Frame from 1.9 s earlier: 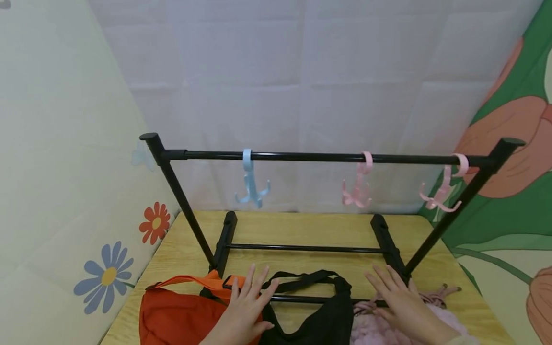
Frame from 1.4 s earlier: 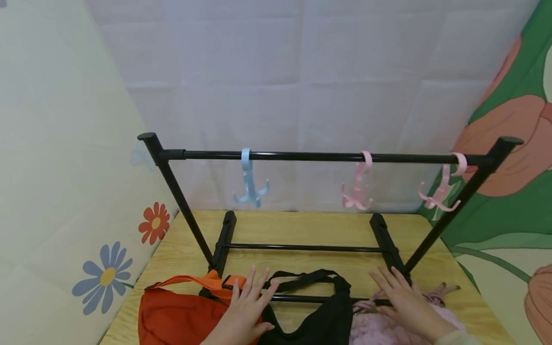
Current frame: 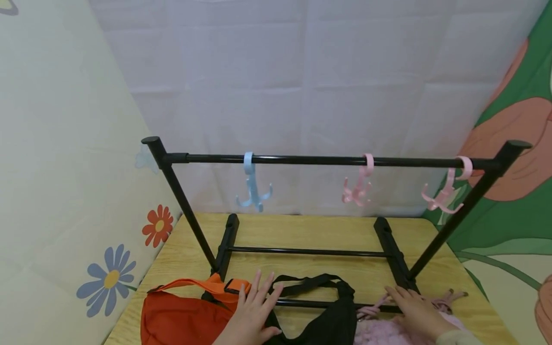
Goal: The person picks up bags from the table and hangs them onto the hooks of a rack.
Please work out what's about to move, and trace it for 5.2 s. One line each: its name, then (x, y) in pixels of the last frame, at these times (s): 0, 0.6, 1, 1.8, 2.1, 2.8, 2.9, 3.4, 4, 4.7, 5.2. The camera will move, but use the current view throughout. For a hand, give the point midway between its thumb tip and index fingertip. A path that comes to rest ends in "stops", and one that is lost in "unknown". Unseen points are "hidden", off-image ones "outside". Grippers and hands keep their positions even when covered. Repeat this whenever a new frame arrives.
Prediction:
lilac quilted handbag: (402, 334) (403, 333) (403, 333) (406, 333) (407, 333) (411, 329) (411, 327) (407, 311) (393, 310) (377, 315) (374, 315)
right hand: (392, 310) (402, 313) (404, 311) (401, 295) (406, 287) (437, 271) (441, 270) (453, 254) (428, 252) (402, 254) (391, 247)

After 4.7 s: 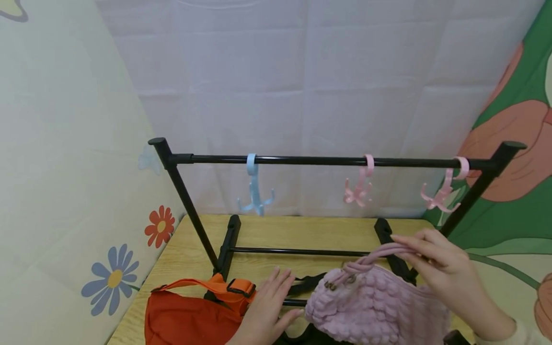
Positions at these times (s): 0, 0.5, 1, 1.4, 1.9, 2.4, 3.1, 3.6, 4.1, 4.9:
lilac quilted handbag: (378, 306) (375, 306) (371, 305) (370, 307) (370, 310) (369, 310) (362, 305) (357, 305) (359, 299) (368, 279)
left hand: (302, 295) (310, 283) (320, 275) (339, 275) (351, 278) (351, 276) (343, 262) (335, 255) (325, 247) (320, 231)
right hand: (402, 251) (391, 244) (381, 249) (375, 256) (370, 260) (371, 257) (389, 263) (399, 278) (408, 276) (423, 250)

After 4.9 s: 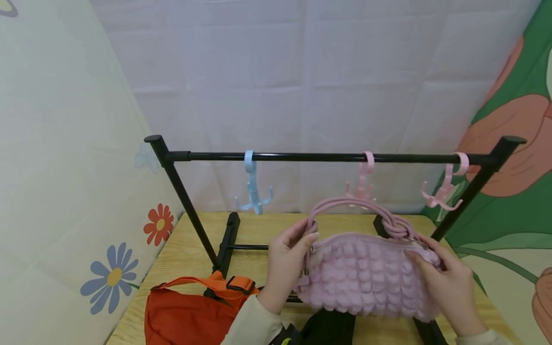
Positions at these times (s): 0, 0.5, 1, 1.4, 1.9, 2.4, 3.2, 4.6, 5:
left hand: (319, 228) (320, 221) (322, 216) (326, 214) (322, 208) (321, 203) (321, 201) (319, 200) (326, 198)
right hand: (421, 246) (421, 240) (420, 235) (421, 234) (420, 234) (419, 237) (424, 234) (418, 242) (417, 243)

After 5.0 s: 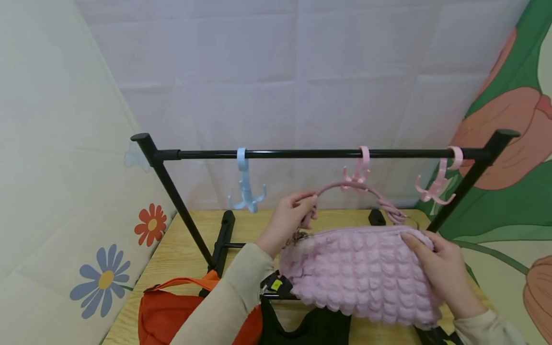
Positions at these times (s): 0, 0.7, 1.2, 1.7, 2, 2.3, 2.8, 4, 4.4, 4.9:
left hand: (321, 196) (328, 192) (335, 184) (346, 184) (345, 187) (344, 189) (345, 198) (311, 229) (307, 237) (302, 254)
right hand: (411, 238) (411, 242) (411, 244) (411, 246) (411, 248) (409, 247) (400, 245) (404, 253) (410, 258) (416, 266)

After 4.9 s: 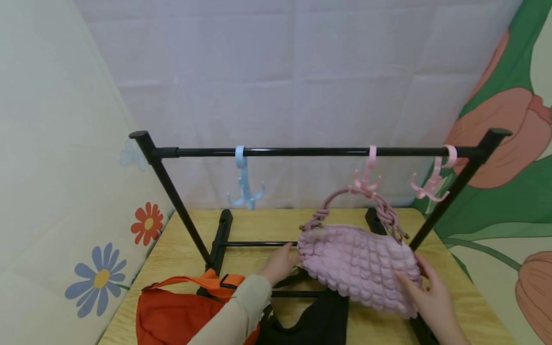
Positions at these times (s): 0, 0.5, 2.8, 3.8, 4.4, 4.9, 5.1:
lilac quilted handbag: (359, 265) (359, 265) (357, 261) (351, 254) (353, 251) (346, 246) (346, 246)
black shoulder bag: (311, 324) (311, 324) hidden (310, 327) (297, 326) (283, 327) (282, 326)
right hand: (412, 263) (416, 267) (379, 291) (352, 293) (339, 277) stops

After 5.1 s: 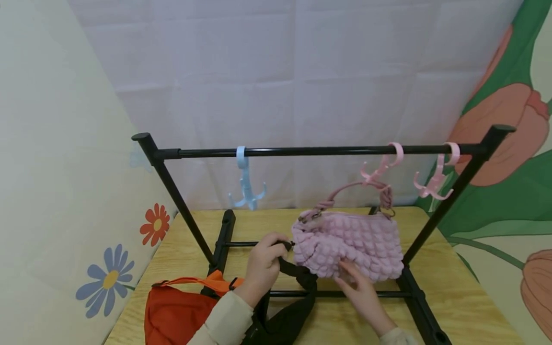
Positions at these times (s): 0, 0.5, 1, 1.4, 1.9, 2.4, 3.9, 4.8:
lilac quilted handbag: (348, 245) (362, 247) (368, 251) stops
black shoulder bag: (285, 325) (292, 322) (298, 320) (302, 319) (311, 314) (327, 311) (362, 313) (377, 314)
left hand: (282, 255) (282, 249) (294, 250) (307, 255) (318, 250) (321, 246) (347, 265) (356, 270)
right hand: (340, 273) (339, 272) (333, 273) (333, 275) (341, 270) (367, 268) (410, 256) (433, 242)

